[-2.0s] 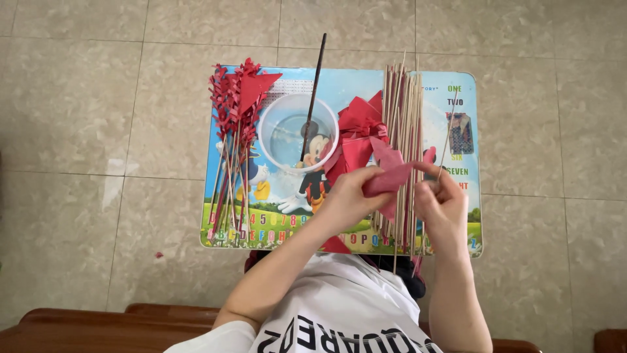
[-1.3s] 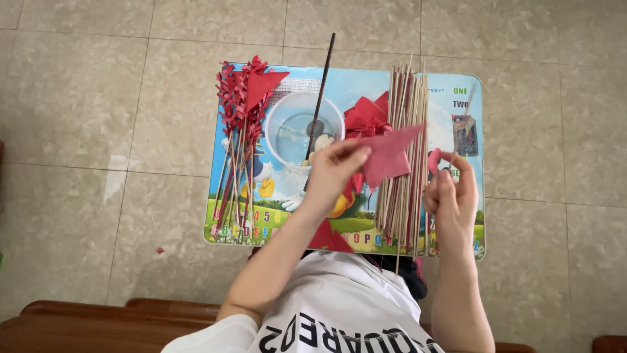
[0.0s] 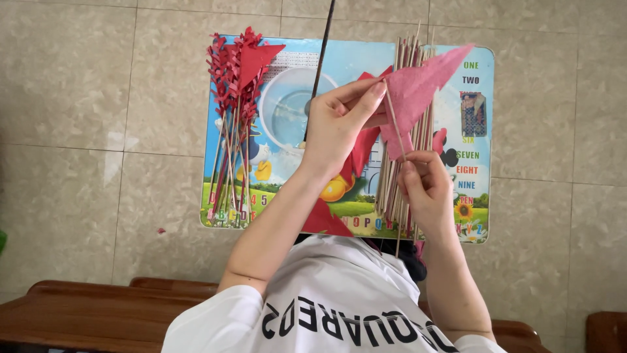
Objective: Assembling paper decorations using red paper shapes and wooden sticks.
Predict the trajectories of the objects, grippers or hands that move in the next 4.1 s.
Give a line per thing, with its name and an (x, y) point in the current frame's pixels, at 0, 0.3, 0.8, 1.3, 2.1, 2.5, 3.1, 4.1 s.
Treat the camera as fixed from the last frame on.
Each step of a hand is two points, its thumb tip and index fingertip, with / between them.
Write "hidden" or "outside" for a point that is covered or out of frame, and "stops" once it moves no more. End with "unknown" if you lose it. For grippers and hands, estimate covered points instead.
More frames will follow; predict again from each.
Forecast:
red paper pennant: (413, 93) (418, 94) (417, 96) (416, 97) (419, 106) (420, 101) (415, 101) (398, 87)
plain wooden stick: (402, 149) (402, 153) (396, 141) (398, 140) (398, 148) (399, 151) hidden (419, 157)
left hand: (377, 90)/(389, 83) (382, 95)/(387, 82) (382, 99)/(386, 83) (375, 103)/(388, 87) (386, 115)/(397, 102) (385, 114)/(389, 96) (385, 120)/(386, 106) (368, 109)/(375, 94)
right hand: (407, 166)/(406, 161) (404, 165)/(402, 160) (401, 152)/(399, 143) (402, 148)/(403, 150) (405, 156)/(404, 161) (401, 156)/(400, 138) (395, 129)/(423, 107) (394, 133)/(423, 113)

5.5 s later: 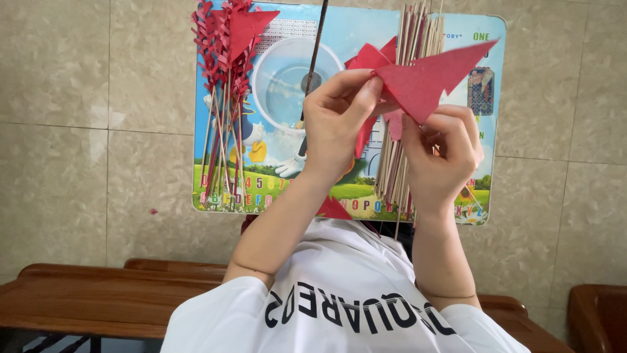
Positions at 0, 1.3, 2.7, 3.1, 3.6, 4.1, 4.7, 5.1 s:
red paper pennant: (423, 80) (409, 83) (416, 95) (422, 78) (384, 32) (381, 30) (379, 43) (373, 49)
plain wooden stick: (433, 147) (435, 147) (427, 144) (420, 132) (390, 121) (398, 109) (470, 131) (478, 125)
left hand: (372, 84)/(381, 75) (377, 83)/(384, 63) (381, 100)/(382, 83) (384, 96)/(385, 76) (361, 61)/(363, 49) (366, 65)/(364, 57) (385, 87)/(386, 72) (386, 84)/(395, 86)
right hand: (407, 115)/(420, 121) (403, 114)/(420, 116) (401, 126)/(407, 119) (401, 118)/(400, 112) (396, 128)/(392, 124) (390, 106)/(398, 94) (402, 93)/(412, 88) (401, 96)/(409, 92)

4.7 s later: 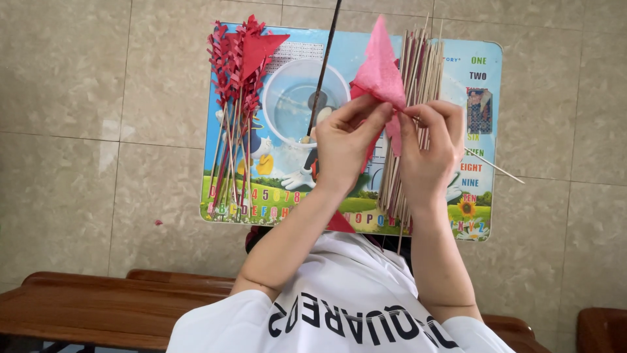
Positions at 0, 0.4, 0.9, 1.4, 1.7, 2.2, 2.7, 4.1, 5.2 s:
red paper pennant: (379, 72) (374, 77) (379, 96) hidden hidden hidden (398, 126) (396, 140) (396, 154)
plain wooden stick: (464, 150) (472, 144) (487, 138) (511, 143) (520, 149) (513, 163) (523, 165) (468, 165) (484, 174)
left hand: (385, 110)/(386, 97) (387, 108)/(394, 110) (387, 136)/(393, 115) (381, 133)/(381, 124) (381, 136)/(382, 128) (378, 146)/(388, 127) (364, 134)/(373, 117) (396, 148)/(402, 132) (386, 162)/(387, 147)
right hand: (401, 116)/(410, 111) (400, 118)/(407, 114) (415, 118)/(421, 111) (404, 128)/(407, 118) (406, 132)/(409, 124) (404, 145)/(409, 128) (424, 136)/(430, 130) (427, 149)/(429, 141) (424, 162)/(425, 151)

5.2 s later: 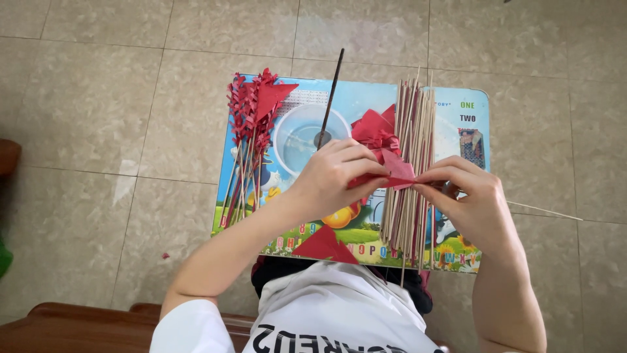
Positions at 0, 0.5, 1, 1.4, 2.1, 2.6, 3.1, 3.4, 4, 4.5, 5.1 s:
red paper pennant: (390, 176) (384, 169) (375, 137) (395, 86) (232, 81) (236, 93) (238, 99) (241, 108) stops
plain wooden stick: (470, 193) (445, 193) (437, 175) (419, 155) (245, 147) (246, 151) (249, 156) (257, 164) stops
red paper pennant: (324, 246) (324, 246) (324, 246) (324, 246) (324, 246) (324, 246) (324, 246) (324, 246) (348, 232) stops
plain wooden stick: hidden hidden hidden hidden hidden hidden hidden hidden (438, 174) (448, 175) (458, 156)
left hand: (383, 186)/(382, 172) (383, 169)/(381, 159) (363, 121)/(370, 109) (381, 188)/(387, 177) (246, 163)/(248, 154) (248, 157)/(242, 152) (252, 162)/(246, 157) (270, 174)/(270, 169) (341, 233)/(340, 220) (347, 219)/(347, 211) (343, 221)/(345, 209)
right hand: (418, 188)/(418, 178) (421, 183)/(420, 175) (430, 172)/(428, 167) (418, 157)/(418, 153) (458, 177)/(452, 169) (459, 183)/(455, 176) (437, 193)/(439, 185) (423, 201)/(424, 195) (441, 192)/(445, 187) (450, 191)/(449, 192) (427, 173)/(433, 173)

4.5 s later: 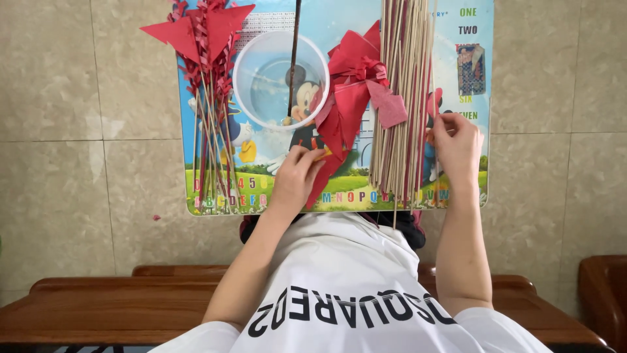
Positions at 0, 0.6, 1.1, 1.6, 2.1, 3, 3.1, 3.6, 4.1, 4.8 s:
red paper pennant: (325, 175) (325, 174) (327, 181) (323, 182) (328, 176) (327, 179) (327, 178) (328, 188) (315, 197) (315, 197)
plain wooden stick: (434, 108) (447, 85) (442, 82) (440, 92) (436, 103) (429, 114) stops
red-dyed wooden stick: hidden hidden hidden hidden hidden (423, 104) (422, 103) (415, 89) (278, 121) (283, 122)
long dark glue brush: (295, 47) (295, 47) (295, 47) (295, 47) (295, 47) (295, 47) (295, 47) (295, 47) (291, 38) (399, 84)
left hand: (323, 164)/(322, 155) (318, 166)/(319, 153) (324, 171)/(322, 153) (317, 170)/(318, 154) (321, 177)/(319, 158) (322, 180)/(319, 163) (322, 181)/(319, 163) (333, 168)/(333, 153) (281, 134)/(282, 118) (283, 138)/(289, 124)
right hand: (437, 118)/(435, 119) (411, 99)/(418, 98) (412, 91)/(422, 94) (421, 98)/(429, 98) (436, 97)/(439, 89) (429, 72)/(433, 72) (427, 74)/(432, 74) (424, 61)/(418, 63) outside (422, 86)/(406, 75)

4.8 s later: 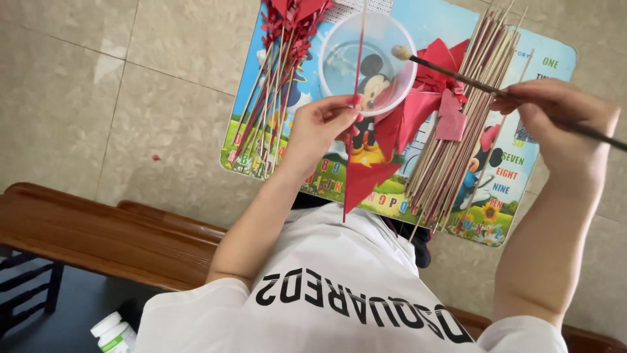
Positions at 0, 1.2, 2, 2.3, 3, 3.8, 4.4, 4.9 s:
red paper pennant: (364, 181) (364, 181) (364, 181) (364, 181) (364, 181) (376, 176) (346, 197) (385, 68)
red-dyed wooden stick: (356, 98) (329, 117) (338, 120) (339, 118) (325, 118) (448, 136) (456, 136) (417, 139)
long dark glue brush: (509, 96) (495, 74) (497, 65) (473, 105) (472, 74) (469, 55) stops
left hand: (352, 113)/(359, 102) (324, 136)/(331, 123) (334, 141)/(336, 124) (336, 137)/(336, 119) (322, 134)/(325, 122) (369, 196)/(370, 166) (332, 193)/(338, 181) (393, 73)/(390, 82)
right hand: (524, 106)/(514, 90) (499, 82)/(496, 68) (496, 62)/(489, 57) (469, 105)/(460, 95) (471, 75)/(461, 66) (445, 142)/(437, 142) (449, 144)/(443, 145) (409, 170)/(402, 166)

